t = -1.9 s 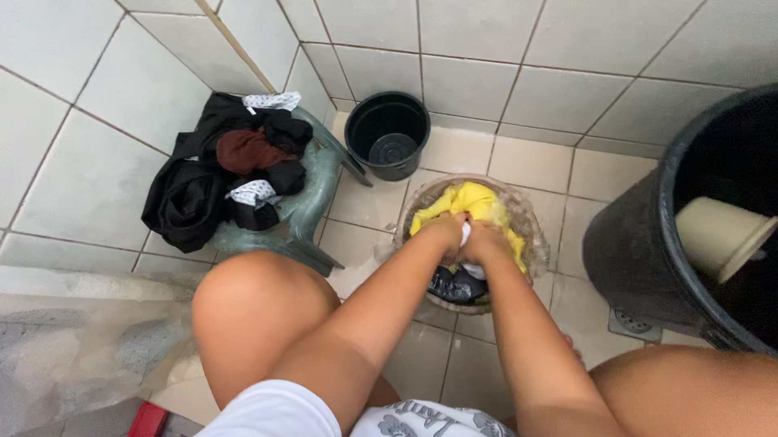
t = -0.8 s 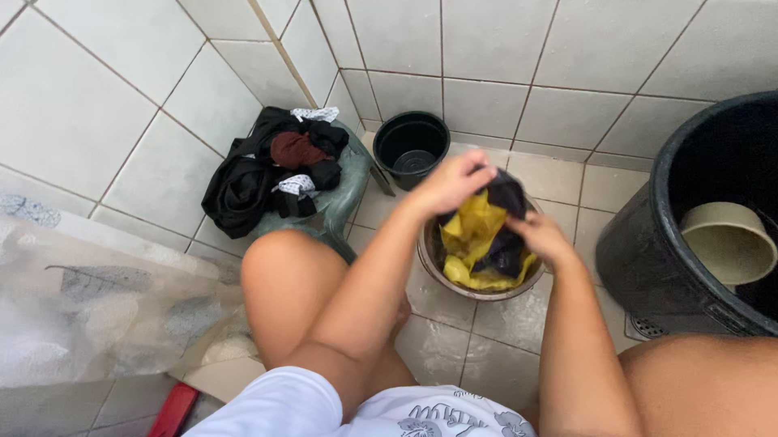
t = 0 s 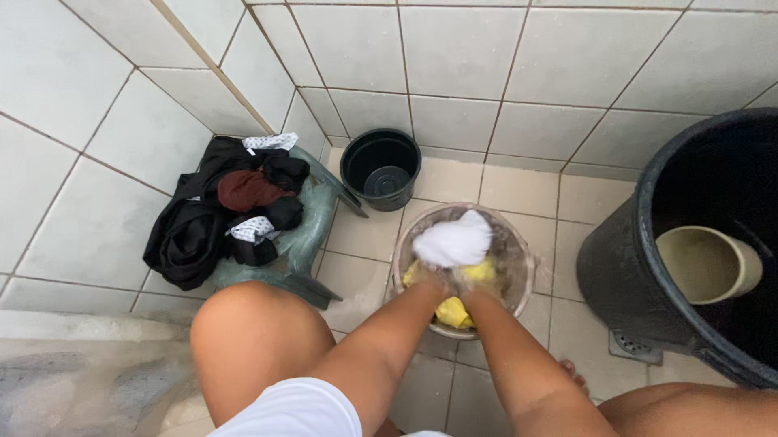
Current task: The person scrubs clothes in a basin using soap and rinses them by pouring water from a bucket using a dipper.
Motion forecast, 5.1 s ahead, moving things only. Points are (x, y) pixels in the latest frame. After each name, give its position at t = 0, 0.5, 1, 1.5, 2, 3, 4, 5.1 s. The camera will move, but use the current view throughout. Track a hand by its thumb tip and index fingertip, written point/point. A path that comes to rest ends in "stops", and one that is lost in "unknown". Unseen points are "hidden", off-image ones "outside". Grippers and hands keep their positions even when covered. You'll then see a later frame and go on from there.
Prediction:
yellow and navy shirt: (459, 291) (467, 232) (453, 272) (459, 264) (473, 216) (471, 252) (483, 189) (476, 245)
left hand: (453, 283)/(452, 267) (444, 167)/(445, 156) (449, 291)/(447, 277) (439, 269)/(451, 253) (430, 191)/(440, 155) (442, 204)/(447, 192) (470, 228)/(471, 196) (456, 194)/(454, 198)
right hand: (459, 285)/(459, 265) (532, 219)/(534, 211) (471, 295)/(478, 261) (493, 262)/(488, 255) (555, 183)/(533, 158) (540, 209)/(525, 204) (487, 221)/(486, 192) (550, 183)/(549, 170)

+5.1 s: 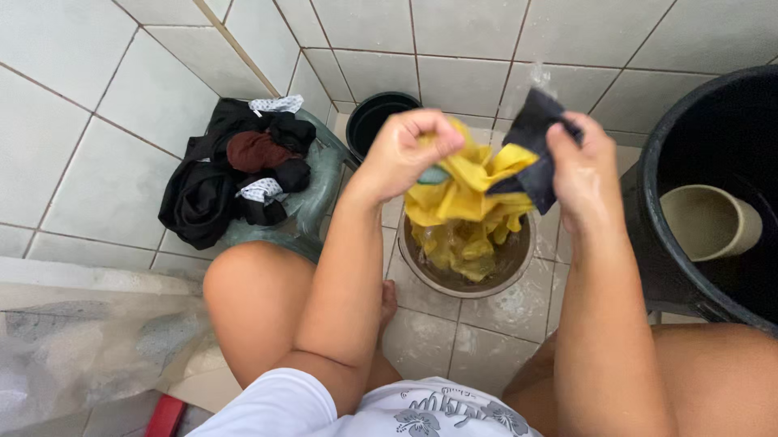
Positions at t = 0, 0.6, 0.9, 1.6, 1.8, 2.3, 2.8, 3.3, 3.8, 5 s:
yellow and navy shirt: (477, 194) (446, 230) (454, 241) (499, 188) (492, 159) (484, 157) (440, 176) (464, 196) (489, 196) (459, 244)
left hand: (459, 141)/(456, 146) (458, 278)/(462, 251) (445, 274)/(455, 245) (448, 143)/(444, 126) (494, 128)/(492, 103) (450, 136)/(478, 129) (420, 135)/(429, 116) (490, 189)/(491, 168) (435, 189)/(469, 176) (486, 228)/(481, 230)
right hand: (549, 134)/(548, 124) (456, 265)/(462, 253) (475, 239)/(477, 233) (618, 209)/(599, 194) (492, 218)/(537, 188) (527, 182)/(533, 172) (467, 239)/(487, 192) (523, 181)/(512, 172) (553, 180)/(530, 163) (439, 300)/(438, 288)

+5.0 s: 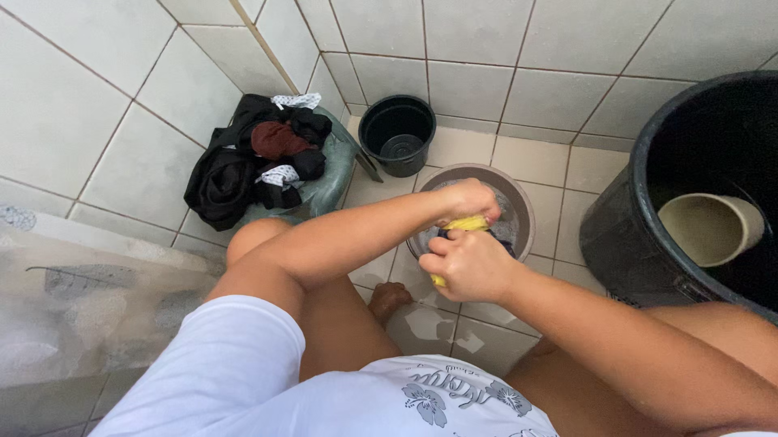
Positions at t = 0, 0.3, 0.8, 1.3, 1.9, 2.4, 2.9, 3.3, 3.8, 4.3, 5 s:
yellow and navy shirt: (462, 228) (457, 170) (406, 128) stops
white garment: hidden hidden hidden hidden (496, 189) (459, 223) (480, 205) (470, 206) (462, 243) (512, 200) (462, 235)
left hand: (490, 218)/(485, 220) (401, 143)/(436, 151) (386, 178)/(396, 187) (422, 202)/(424, 206) (470, 230)/(460, 219) (446, 258)/(447, 253) (454, 249)/(456, 229) (439, 152)/(447, 150) (459, 274)/(455, 271) (442, 257)/(445, 253) (446, 269)/(445, 264)
right hand: (441, 281)/(440, 268) (502, 145)/(504, 146) (471, 148)/(483, 150) (453, 260)/(453, 256) (536, 145)/(528, 141) (481, 245)/(480, 241) (508, 160)/(503, 158) (516, 168)/(514, 166) (463, 270)/(460, 267) (634, 93)/(618, 106) (460, 266)/(460, 265)

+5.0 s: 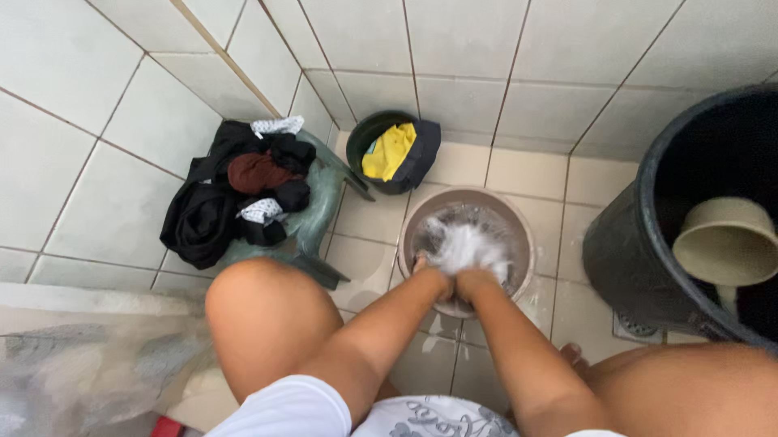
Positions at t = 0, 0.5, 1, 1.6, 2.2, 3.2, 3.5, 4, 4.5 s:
white garment: (463, 249) (470, 228) (461, 263) (490, 187) (493, 195) (474, 212) (457, 237) (451, 236) (400, 149)
left hand: (449, 286)/(447, 279) (454, 205)/(471, 202) (472, 244)/(470, 215) (479, 261)/(473, 226) (467, 211)/(479, 145) (442, 182)/(471, 185) (500, 203)/(495, 217) (493, 198)/(493, 214) (277, 112)/(291, 117)
right hand: (462, 282)/(463, 280) (535, 169)/(520, 181) (480, 255)/(472, 243) (529, 156)/(520, 148) (506, 182)/(480, 176) (504, 194)/(498, 191) (441, 261)/(448, 244) (433, 260)/(437, 243) (417, 115)/(397, 126)

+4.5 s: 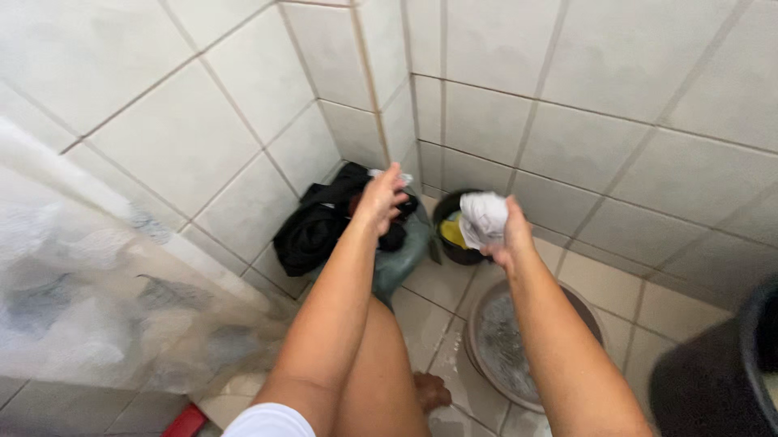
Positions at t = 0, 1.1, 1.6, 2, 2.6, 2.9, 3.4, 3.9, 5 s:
white garment: (484, 220) (461, 218) stops
maroon garment: hidden (428, 205) (553, 325) (553, 325) (553, 325) hidden hidden hidden hidden
small black garment: hidden (427, 238) (512, 304) (510, 318) (507, 370) (512, 352) (530, 330) (511, 359) (524, 339)
left hand: (398, 164)/(402, 171) (420, 190)/(401, 172) (518, 295)/(509, 278) (502, 374)/(497, 355) (511, 350)/(508, 344) (539, 336)/(528, 298) (521, 311)/(528, 309) (509, 357)/(506, 352) (506, 370)/(512, 350)
right hand: (513, 195)/(489, 200) (418, 231)/(422, 204) (546, 359)/(561, 337) (515, 378)/(523, 375) (516, 387)/(516, 381) (541, 343)/(543, 337) (560, 309)/(560, 305) (527, 385)/(527, 382) (528, 375)/(528, 372)

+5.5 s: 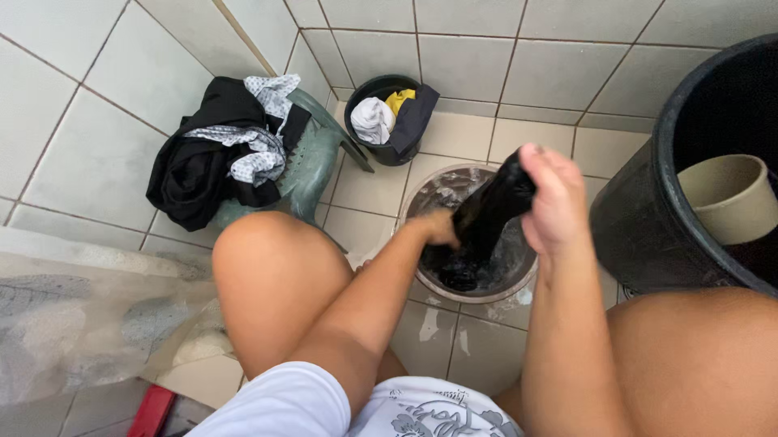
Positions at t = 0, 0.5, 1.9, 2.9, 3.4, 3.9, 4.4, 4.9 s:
maroon garment: hidden hidden hidden hidden hidden hidden (465, 234) (472, 219)
small black garment: (489, 216) (480, 223) (484, 189) (483, 214) (386, 126) stops
small black garment: (459, 267) (459, 267) (459, 267) (459, 267) (477, 244) (493, 246) (462, 271) (462, 271)
left hand: (455, 248)/(453, 230) (468, 218)/(466, 184) (459, 153)/(463, 146) (450, 172)/(472, 183) (455, 202)/(461, 204) (456, 264)/(454, 257) (459, 238)/(458, 225) (463, 177)/(471, 180)
right hand: (531, 151)/(523, 164) (482, 251)/(486, 247) (520, 174)/(491, 163) (514, 193)/(501, 187) (457, 275)/(466, 244) (489, 205)/(480, 208) (472, 245)/(468, 232) (508, 203)/(474, 208)

